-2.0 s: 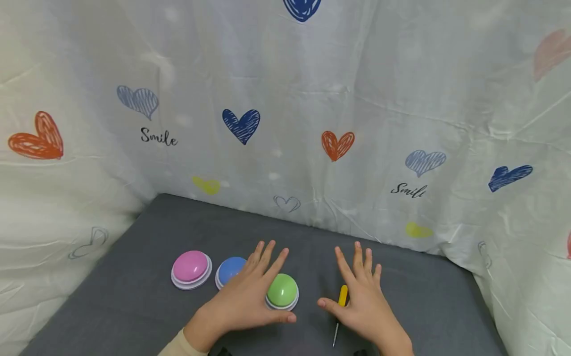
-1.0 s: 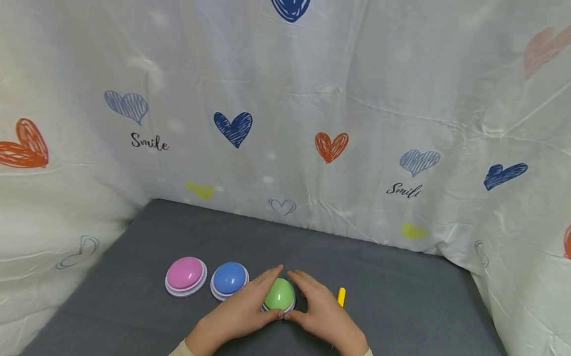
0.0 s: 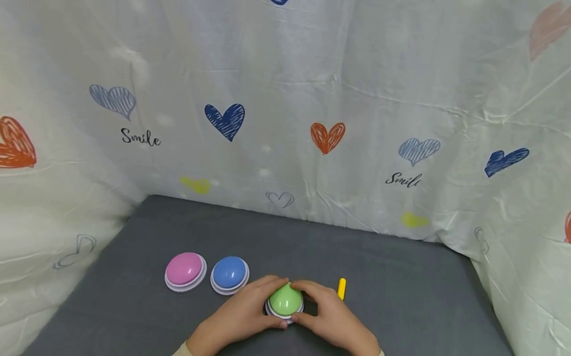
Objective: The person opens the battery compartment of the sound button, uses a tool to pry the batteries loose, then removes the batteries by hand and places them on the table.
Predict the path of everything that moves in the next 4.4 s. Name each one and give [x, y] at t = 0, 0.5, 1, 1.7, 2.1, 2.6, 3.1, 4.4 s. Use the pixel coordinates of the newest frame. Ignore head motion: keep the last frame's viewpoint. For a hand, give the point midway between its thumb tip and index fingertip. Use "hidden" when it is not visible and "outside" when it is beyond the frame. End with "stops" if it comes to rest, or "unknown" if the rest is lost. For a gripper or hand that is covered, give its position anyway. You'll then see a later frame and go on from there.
right hand: [272, 296] [276, 304] [280, 301] [283, 287] [277, 291] [278, 292] [284, 294] [278, 310]

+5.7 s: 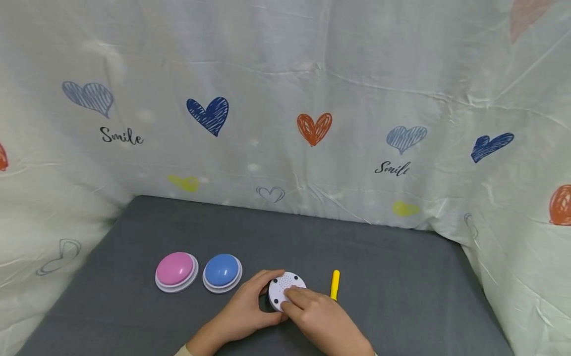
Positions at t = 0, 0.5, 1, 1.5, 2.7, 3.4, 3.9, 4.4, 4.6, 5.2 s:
white battery cover: hidden hidden [287, 301] [289, 299] [296, 294] [328, 264] [368, 250] [401, 254] [409, 257] [426, 269]
right hand: [270, 307] [266, 307] [270, 302] [273, 300] [281, 287] [313, 264] [352, 252] [384, 254] [392, 256] [410, 268]

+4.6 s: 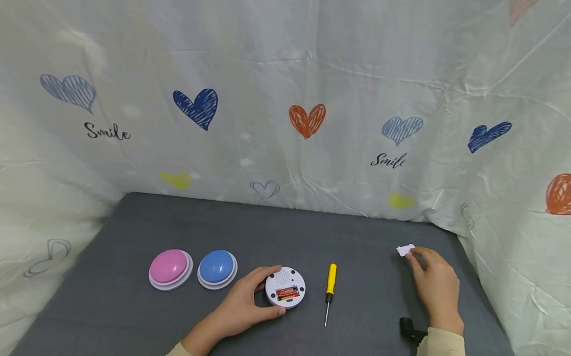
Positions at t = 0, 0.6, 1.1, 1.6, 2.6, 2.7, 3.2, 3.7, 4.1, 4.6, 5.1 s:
white battery cover: [405, 250] [422, 262] stops
yellow-handled screwdriver: [329, 294] [329, 294] [329, 294] [329, 294] [329, 294] [329, 294] [329, 294] [322, 304] [322, 307] [325, 299] [326, 270]
right hand: [388, 250] [406, 260] [402, 263] [402, 263] [386, 249] [379, 248] [337, 256] [305, 273] [299, 281] [302, 273] [315, 247]

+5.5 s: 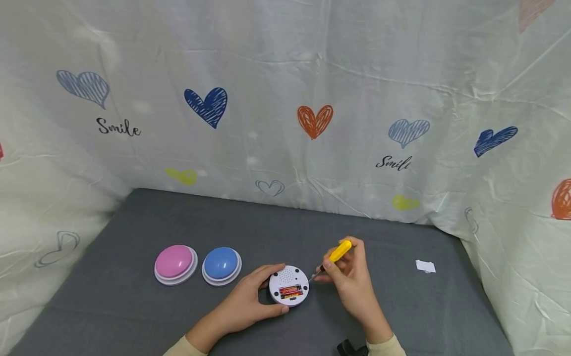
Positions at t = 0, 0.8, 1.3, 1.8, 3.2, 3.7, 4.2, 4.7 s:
yellow-handled screwdriver: [330, 260] [316, 267] [321, 268] [325, 268] [333, 262] [335, 262] [331, 263] [323, 268]
red and black battery: [292, 294] [292, 294] [291, 295] [291, 295] [293, 295] [298, 284] [298, 275] [299, 275]
right hand: [312, 248] [298, 252] [302, 259] [309, 257] [320, 249] [321, 249] [316, 252] [305, 260]

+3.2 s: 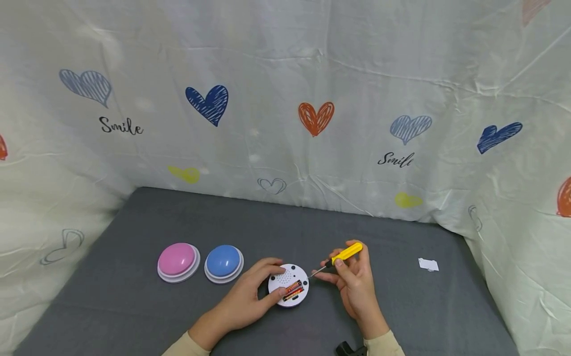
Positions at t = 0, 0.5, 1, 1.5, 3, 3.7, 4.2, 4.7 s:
yellow-handled screwdriver: [335, 260] [336, 259] [333, 259] [324, 264] [328, 264] [338, 262] [347, 256] [337, 266]
red and black battery: [294, 293] [300, 281] [300, 273] [301, 273] [298, 270] [299, 270] stops
left hand: [271, 278] [265, 284] [273, 288] [274, 289] [275, 286] [275, 285] [275, 284] [269, 283]
right hand: [322, 247] [323, 247] [317, 250] [307, 257] [316, 257] [323, 254] [331, 242] [318, 252]

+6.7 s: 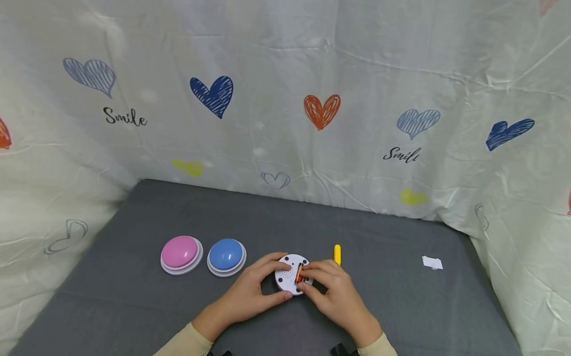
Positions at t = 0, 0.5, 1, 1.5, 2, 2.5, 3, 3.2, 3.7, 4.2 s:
red and black battery: [303, 275] [304, 276] [306, 276] [343, 255] [401, 250] [433, 263] [434, 269] stops
right hand: [281, 277] [281, 282] [284, 281] [320, 258] [377, 249] [408, 258] [409, 265] [407, 266] [412, 257] [352, 247]

